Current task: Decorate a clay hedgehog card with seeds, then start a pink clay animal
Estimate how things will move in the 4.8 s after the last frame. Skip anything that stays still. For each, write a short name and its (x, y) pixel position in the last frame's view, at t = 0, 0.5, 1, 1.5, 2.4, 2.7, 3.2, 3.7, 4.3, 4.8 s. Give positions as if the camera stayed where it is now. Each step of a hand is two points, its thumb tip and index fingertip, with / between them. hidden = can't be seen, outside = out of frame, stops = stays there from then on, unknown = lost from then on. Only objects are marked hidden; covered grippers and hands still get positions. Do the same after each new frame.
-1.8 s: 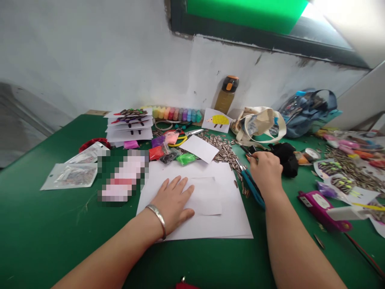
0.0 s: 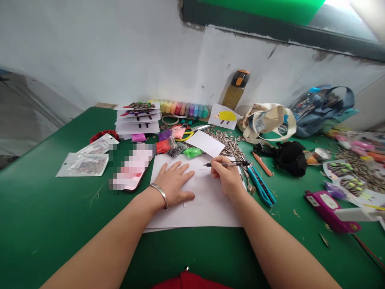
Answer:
black pen: (227, 164) (222, 170) (215, 177) (213, 178) stops
left hand: (193, 196)/(195, 174) (188, 188)/(190, 170) (185, 187)/(190, 170) (187, 191)/(190, 170) (188, 196)/(191, 169) unknown
right hand: (213, 164)/(212, 166) (208, 174)/(206, 174) (202, 181)/(200, 182) (200, 183)/(198, 183) (199, 184)/(195, 186) stops

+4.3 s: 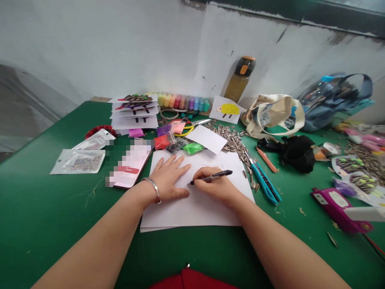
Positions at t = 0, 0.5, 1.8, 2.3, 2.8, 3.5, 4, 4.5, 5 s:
black pen: (211, 177) (212, 175) (215, 171) (218, 169) (221, 169) (224, 166) (230, 165) (234, 164) (235, 164)
right hand: (198, 182)/(193, 183) (199, 181)/(195, 182) (202, 174)/(199, 176) (205, 172)/(204, 174) (208, 172)/(207, 175) (212, 170)/(210, 172) (218, 169)/(217, 171) (223, 169)/(222, 172) (223, 170)/(225, 174)

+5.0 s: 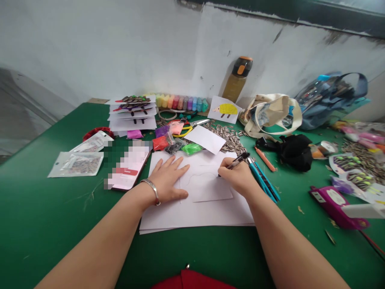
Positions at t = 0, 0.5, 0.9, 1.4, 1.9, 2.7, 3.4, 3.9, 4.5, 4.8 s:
black pen: (233, 165) (241, 162) (217, 176) (213, 178) (212, 178) (212, 180) (211, 180) (215, 178) (224, 170) (228, 168)
right hand: (222, 171)/(223, 174) (226, 167)/(226, 171) (204, 179)/(200, 180) (198, 181)/(195, 183) (197, 182)/(194, 184) (197, 182)/(194, 184) (196, 183)/(193, 185) (202, 184)/(199, 186) (213, 180)/(213, 183) (218, 177)/(219, 181)

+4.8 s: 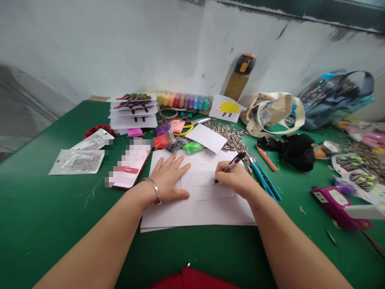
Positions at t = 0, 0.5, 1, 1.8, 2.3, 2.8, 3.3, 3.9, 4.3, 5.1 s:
black pen: (230, 167) (236, 163) (236, 162) (233, 163) (221, 169) (223, 168) (225, 167) (228, 164) (232, 163) (225, 173)
right hand: (219, 176)/(220, 180) (225, 174)/(227, 177) (226, 171)/(226, 175) (218, 167)/(216, 168) (207, 172)/(204, 172) (209, 172)/(207, 173) (212, 171)/(210, 173) (214, 164)/(211, 167) (215, 164)/(213, 164) (210, 172)/(208, 174)

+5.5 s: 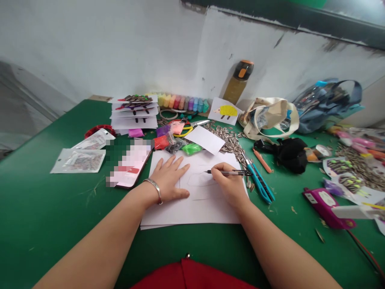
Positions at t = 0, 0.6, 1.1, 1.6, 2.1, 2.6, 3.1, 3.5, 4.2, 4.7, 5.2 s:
black pen: (227, 173) (225, 174) (224, 174) (220, 179) (218, 178) (218, 180) (214, 186) (212, 187) (211, 189) (212, 188) (216, 184)
right hand: (214, 171)/(212, 174) (212, 172)/(211, 175) (211, 172)/(210, 175) (205, 176)/(203, 176) (203, 176)/(200, 177) (202, 180)/(199, 178) (199, 184)/(196, 182) (198, 185)/(194, 183) (196, 189)/(191, 188) (198, 189)/(193, 189) (201, 185)/(196, 187)

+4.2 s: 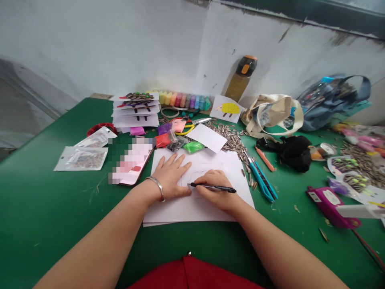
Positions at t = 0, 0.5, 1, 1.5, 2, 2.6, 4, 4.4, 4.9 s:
black pen: (213, 187) (214, 187) (218, 183) (217, 184) (217, 183) (218, 180) (243, 167) (237, 170) (225, 179)
right hand: (198, 187)/(193, 186) (200, 187)/(195, 187) (203, 183)/(198, 185) (202, 184)/(198, 186) (201, 184)/(197, 185) (204, 181)/(199, 180) (227, 164)/(223, 164) (220, 169)/(216, 169) (212, 181)/(208, 184)

